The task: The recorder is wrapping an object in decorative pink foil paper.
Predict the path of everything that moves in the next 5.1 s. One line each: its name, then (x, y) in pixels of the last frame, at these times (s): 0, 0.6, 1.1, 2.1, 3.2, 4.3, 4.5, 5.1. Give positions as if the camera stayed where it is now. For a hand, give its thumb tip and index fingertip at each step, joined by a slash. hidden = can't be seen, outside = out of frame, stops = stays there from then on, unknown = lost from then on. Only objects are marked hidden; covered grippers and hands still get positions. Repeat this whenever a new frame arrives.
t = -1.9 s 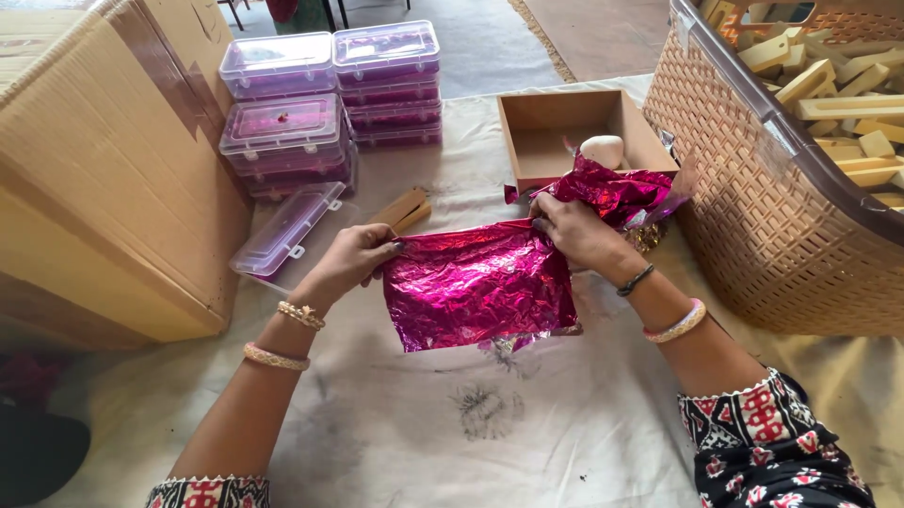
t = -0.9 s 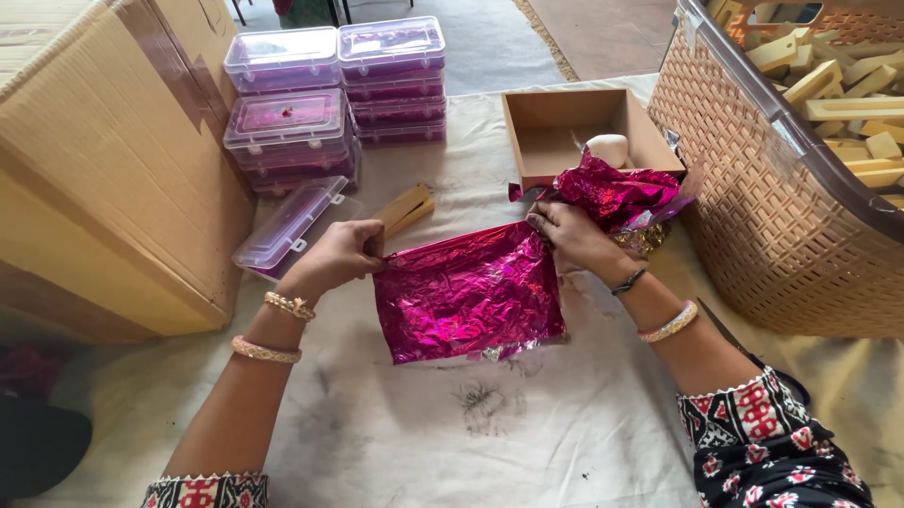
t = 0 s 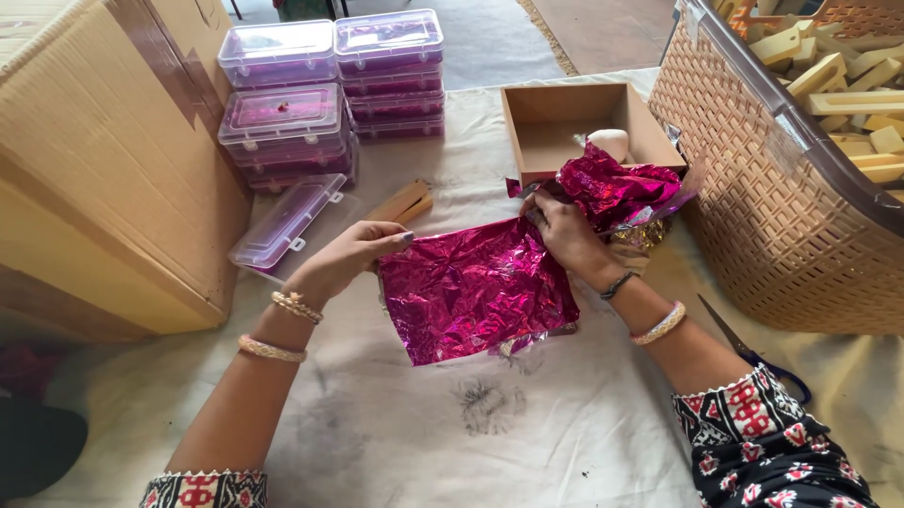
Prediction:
pink foil sheet: (476, 291) (465, 296) (466, 305) (456, 302) stops
left hand: (407, 240)/(417, 248) (406, 249)/(405, 248) (390, 261)/(389, 269) (477, 339)/(489, 276) (487, 352)/(490, 277) (405, 271)/(412, 264) (381, 271)/(389, 271) (481, 312)/(480, 272)
right hand: (529, 212)/(525, 207) (507, 232)/(510, 223) (507, 241)/(506, 235) (502, 247)/(496, 242) (493, 289)/(486, 252) (522, 315)/(493, 252) (521, 317)/(494, 252) (523, 302)/(503, 245)

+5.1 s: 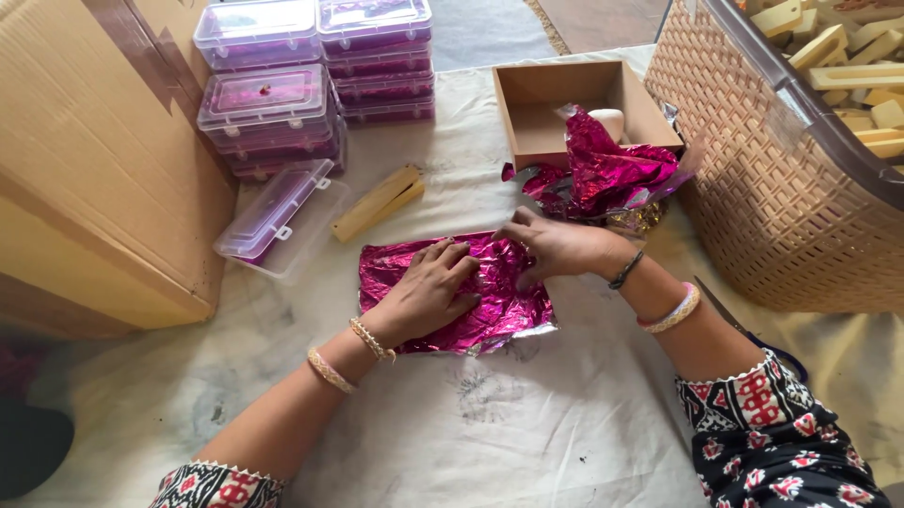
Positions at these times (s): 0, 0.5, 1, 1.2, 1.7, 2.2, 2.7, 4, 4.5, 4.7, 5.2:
blue-handled scissors: (749, 337) (749, 337) (749, 337) (749, 337) (749, 337) (749, 337) (751, 354) (591, 245) (601, 248) (601, 263) (593, 274)
left hand: (478, 299)/(477, 259) (481, 295)/(478, 263) (489, 253)/(485, 239) (492, 259)/(487, 243) (495, 254)/(488, 233) (495, 250)/(490, 232) (497, 247)/(492, 231) (504, 235)/(501, 224) (507, 240)/(503, 227) (510, 241)/(503, 229) (516, 259)/(515, 247)
right hand: (520, 288)/(500, 231) (520, 234)/(522, 224) (512, 240)/(511, 227) (515, 233)/(516, 220) (520, 236)/(517, 222) (655, 253)/(662, 242) (759, 384)/(753, 338) (620, 270)/(581, 231) (623, 268)/(590, 269) (628, 276)/(600, 291) (608, 302)/(588, 301)

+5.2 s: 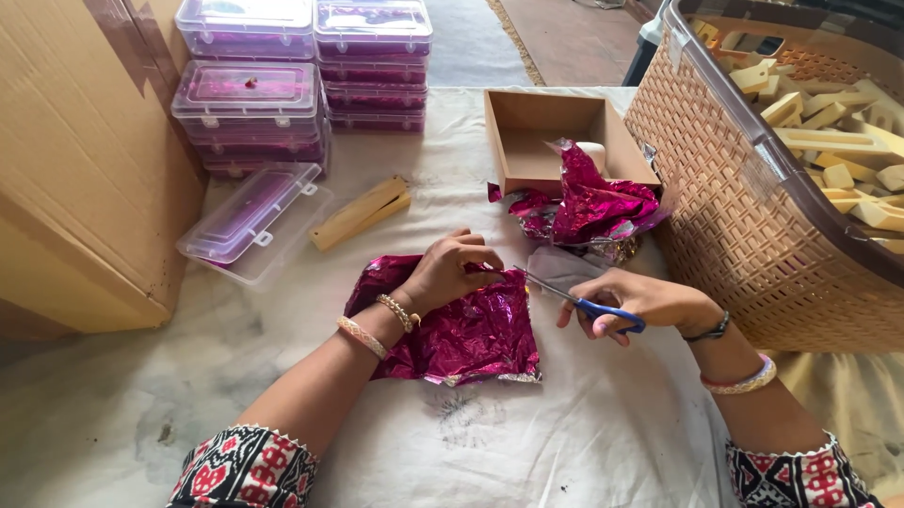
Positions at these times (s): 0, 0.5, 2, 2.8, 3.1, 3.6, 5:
pink foil sheet: (448, 322) (450, 324) (457, 335) (457, 337) (458, 339) (456, 337) (472, 351)
blue-handled scissors: (582, 303) (581, 304) (565, 313) (561, 315) (567, 309) (574, 309) (572, 316)
left hand: (499, 282)/(499, 270) (500, 287)/(505, 276) (510, 307)/(511, 296) (511, 310)/(511, 295) (512, 308)/(515, 273) (489, 291)/(512, 259) (506, 306)/(532, 263)
right hand: (593, 332)/(570, 328) (594, 340)/(564, 325) (578, 361)/(563, 341) (563, 356)/(545, 311) (569, 351)/(527, 285) (581, 350)/(538, 297) (579, 356)/(556, 315)

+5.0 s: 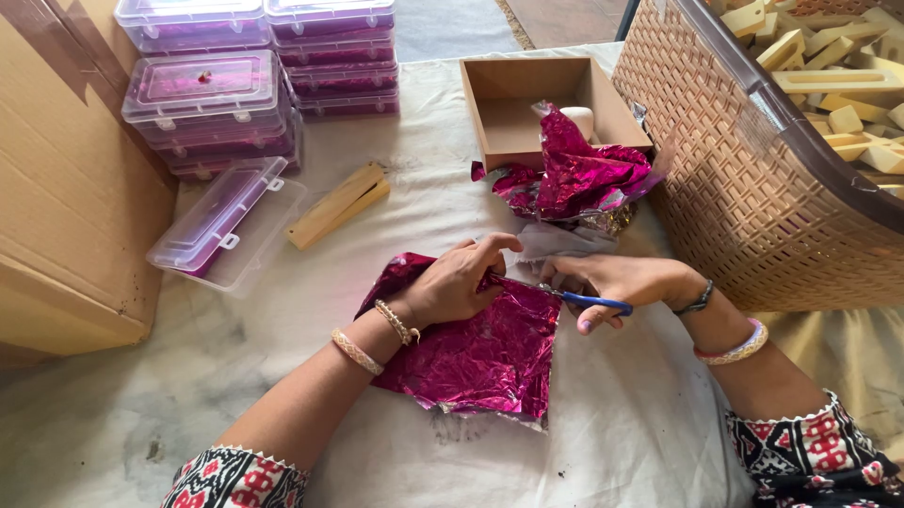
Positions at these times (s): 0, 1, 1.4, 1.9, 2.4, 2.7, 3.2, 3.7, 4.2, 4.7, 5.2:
pink foil sheet: (465, 340) (469, 352) (470, 356) (474, 361) (477, 361) (483, 362) stops
blue-handled scissors: (565, 296) (563, 297) (568, 301) (566, 302) (566, 302) (553, 302) (547, 305) stops
left hand: (497, 291)/(520, 244) (492, 307)/(507, 261) (469, 302)/(465, 280) (477, 301)/(471, 284) (480, 299)/(476, 282) (485, 303)/(481, 286) (491, 306)/(488, 289) (487, 314)/(493, 287) (458, 297)/(472, 275) (467, 297)/(480, 277) (468, 294)/(478, 276)
right hand: (574, 338)/(550, 295) (567, 337)/(535, 293) (581, 345)/(541, 304) (575, 345)/(549, 312) (578, 342)/(549, 299) (568, 349)/(546, 305) (559, 350)/(556, 319) (551, 349)/(547, 316) (559, 347)/(539, 313) (549, 349)/(543, 312) (552, 351)/(539, 312)

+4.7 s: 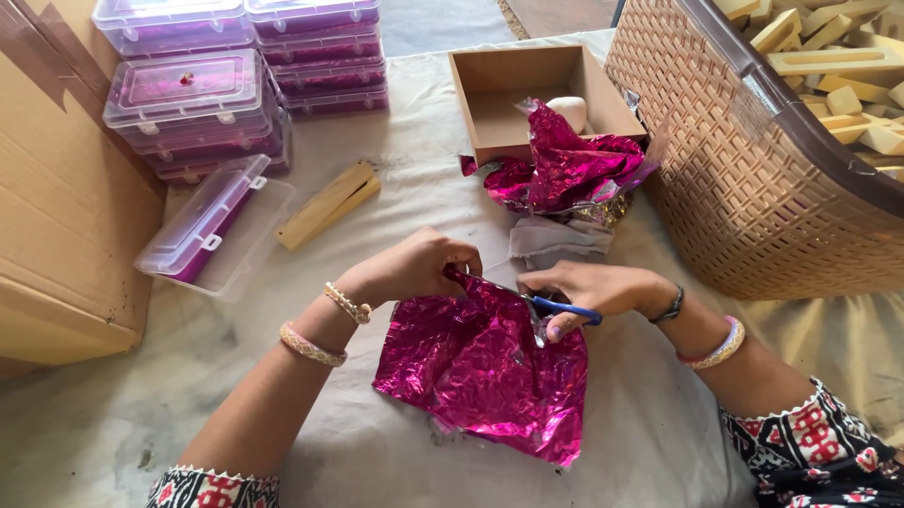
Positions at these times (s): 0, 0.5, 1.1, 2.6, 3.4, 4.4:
pink foil sheet: (486, 364) (487, 364) (494, 368) (510, 364) (522, 375) (511, 341)
blue-handled scissors: (537, 301) (538, 301) (541, 301) (536, 288) (538, 293) (631, 259)
left hand: (464, 296)/(476, 275) (465, 293)/(474, 275) (469, 294)/(477, 274) (473, 287)/(489, 227) (479, 301)/(500, 231) (463, 280)/(472, 254)
right hand: (547, 347)/(541, 309) (550, 349)/(537, 310) (549, 348)/(547, 304) (534, 330)/(517, 296) (538, 340)/(544, 295) (623, 292)/(615, 243)

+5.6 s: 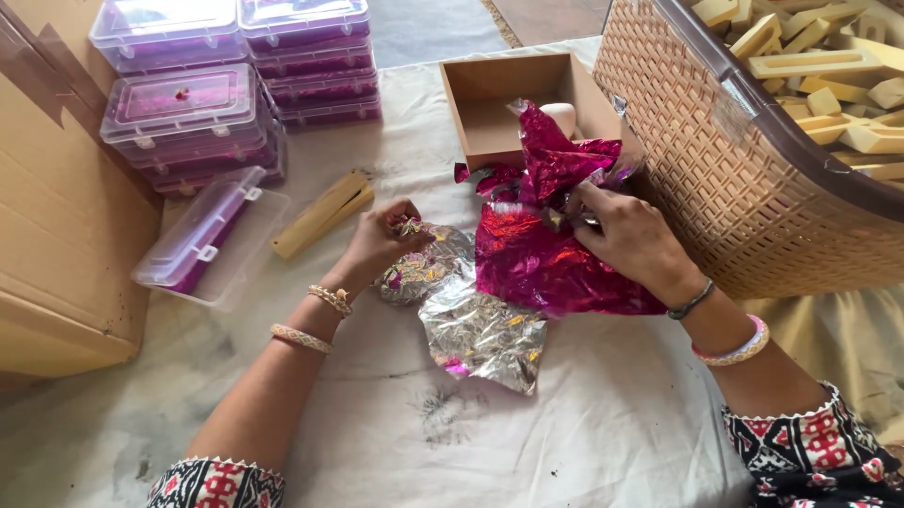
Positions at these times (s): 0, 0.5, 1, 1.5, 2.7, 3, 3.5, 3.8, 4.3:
pink foil sheet: (554, 265) (542, 275) (501, 293) (482, 282) (383, 352) (442, 383) (495, 379) (506, 368) (504, 358)
silver-backed foil piece: (466, 310) (475, 338) (508, 388) (495, 375) (562, 268) (555, 256) (572, 255) (573, 252) (586, 258)
left hand: (432, 238)/(421, 230) (437, 262)/(447, 245) (449, 238)/(461, 246) (442, 238)/(448, 234) (433, 253)/(444, 256) (509, 276)/(514, 263) (559, 282)/(550, 262) (561, 270)/(549, 246) (562, 270)/(562, 243)
right hand: (579, 222)/(581, 205) (557, 228)/(556, 215) (537, 252)/(531, 227) (544, 324)/(520, 237) (576, 244)/(576, 212) (586, 220)/(587, 200) (588, 265)/(585, 252) (594, 240)/(579, 225) (570, 202)/(590, 156)

